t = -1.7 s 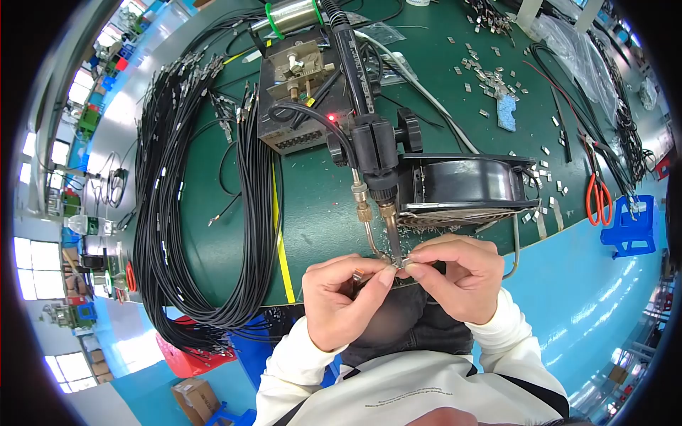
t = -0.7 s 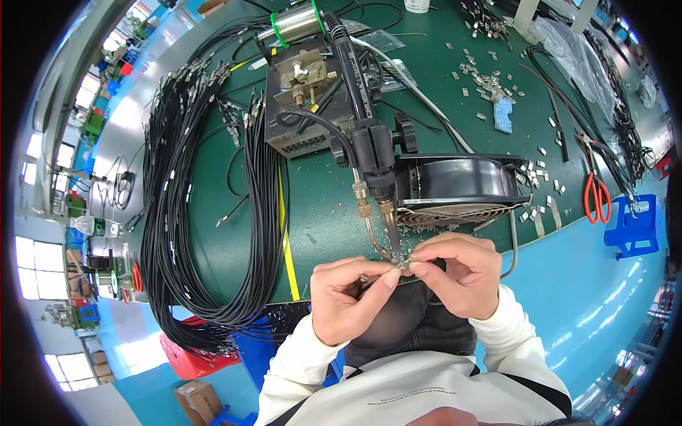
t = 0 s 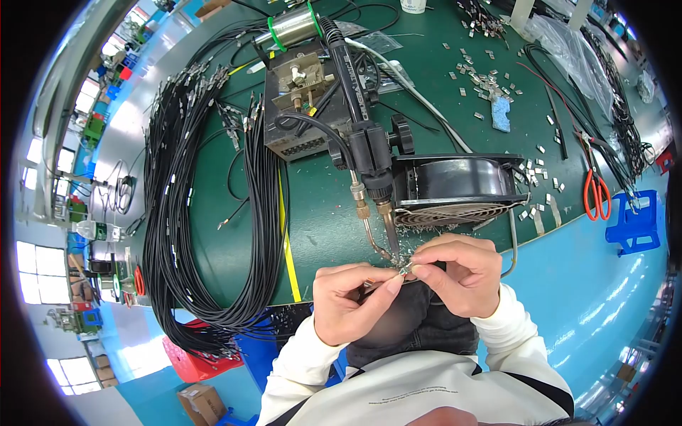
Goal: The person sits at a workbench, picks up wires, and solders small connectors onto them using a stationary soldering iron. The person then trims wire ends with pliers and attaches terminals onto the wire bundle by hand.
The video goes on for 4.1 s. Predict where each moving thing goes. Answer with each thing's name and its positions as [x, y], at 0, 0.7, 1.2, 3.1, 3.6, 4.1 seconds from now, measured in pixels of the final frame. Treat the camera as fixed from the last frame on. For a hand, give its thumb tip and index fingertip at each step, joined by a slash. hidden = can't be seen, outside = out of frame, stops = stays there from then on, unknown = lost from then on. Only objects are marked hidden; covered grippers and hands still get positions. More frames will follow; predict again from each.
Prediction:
black cable with metal connector: [401, 273] [425, 315] [437, 322] [390, 266] stops
left hand: [395, 284]/[399, 278] [405, 323]/[420, 304] [425, 337]/[438, 324] [385, 275]/[389, 269] stops
right hand: [418, 271]/[416, 262] [458, 322]/[453, 317] [448, 320]/[445, 312] [409, 268]/[410, 255] unknown

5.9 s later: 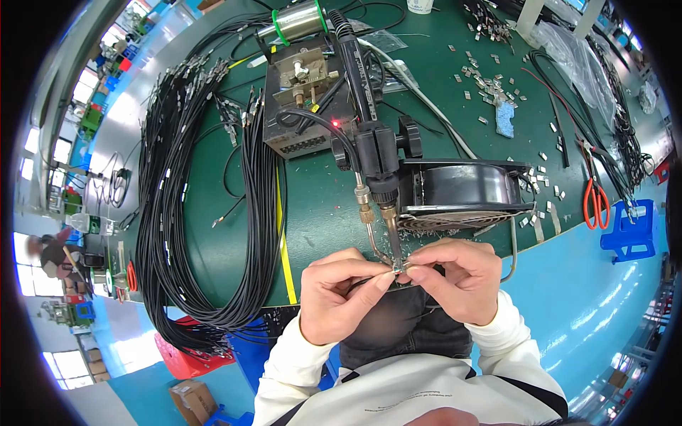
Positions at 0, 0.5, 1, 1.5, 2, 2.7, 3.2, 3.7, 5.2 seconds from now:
orange-handled scissors: [594, 195] [594, 195] [594, 195] [594, 195] [593, 197] [493, 335] [476, 345] [474, 345] [472, 352]
black cable with metal connector: [394, 272] [396, 274] [403, 287] [406, 304] [423, 342] [420, 341] [418, 348] stops
left hand: [389, 280]/[394, 272] [390, 283]/[396, 273] [394, 295]/[403, 286] [395, 313]/[402, 306] [410, 349]/[420, 344] [408, 345]/[415, 347] [404, 351]/[412, 354] stops
right hand: [413, 277]/[413, 261] [414, 278]/[413, 266] [420, 291]/[418, 283] [419, 314]/[418, 305] [598, 211]/[605, 199] [492, 343]/[489, 325] [473, 353]/[459, 343] [473, 353]/[457, 343] [479, 356]/[462, 347]

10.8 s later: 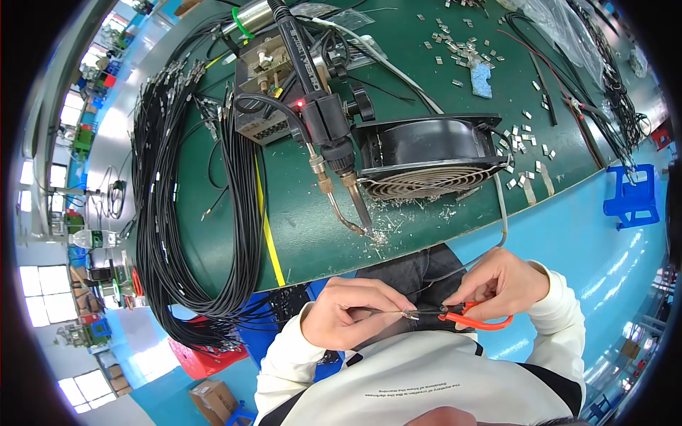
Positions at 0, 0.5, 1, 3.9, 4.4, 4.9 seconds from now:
orange-handled scissors: [460, 316] [462, 317] [461, 317] [466, 322] [466, 322] [467, 334]
right hand: [468, 319]/[450, 310] [470, 317]/[454, 308] [469, 317]/[454, 308] [470, 324]/[452, 315] [471, 321]/[458, 312] [472, 330]/[458, 322]

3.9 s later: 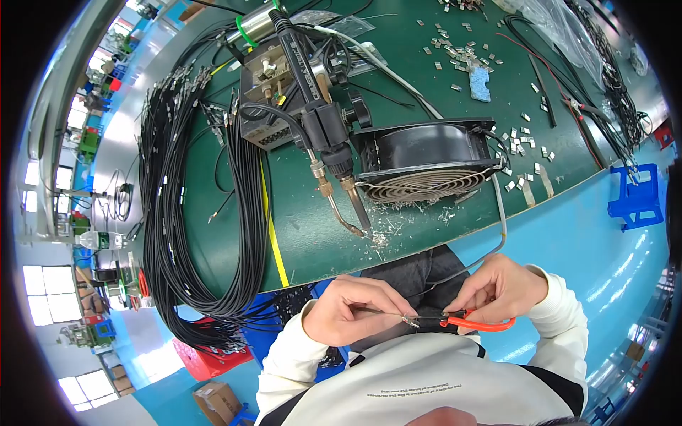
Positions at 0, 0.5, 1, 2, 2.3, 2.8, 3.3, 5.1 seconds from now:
orange-handled scissors: [462, 322] [463, 320] [464, 328] [589, 161] [577, 151] stops
black cable with metal connector: hidden [407, 317] [408, 325] [391, 305] [398, 294] [398, 281] [397, 284] [388, 261]
right hand: [469, 325]/[451, 316] [470, 322]/[457, 312] [470, 330]/[457, 323] [588, 162]/[595, 150] [580, 158]/[583, 143] [413, 284]/[409, 277] [412, 287]/[404, 281] [405, 265]/[397, 260]

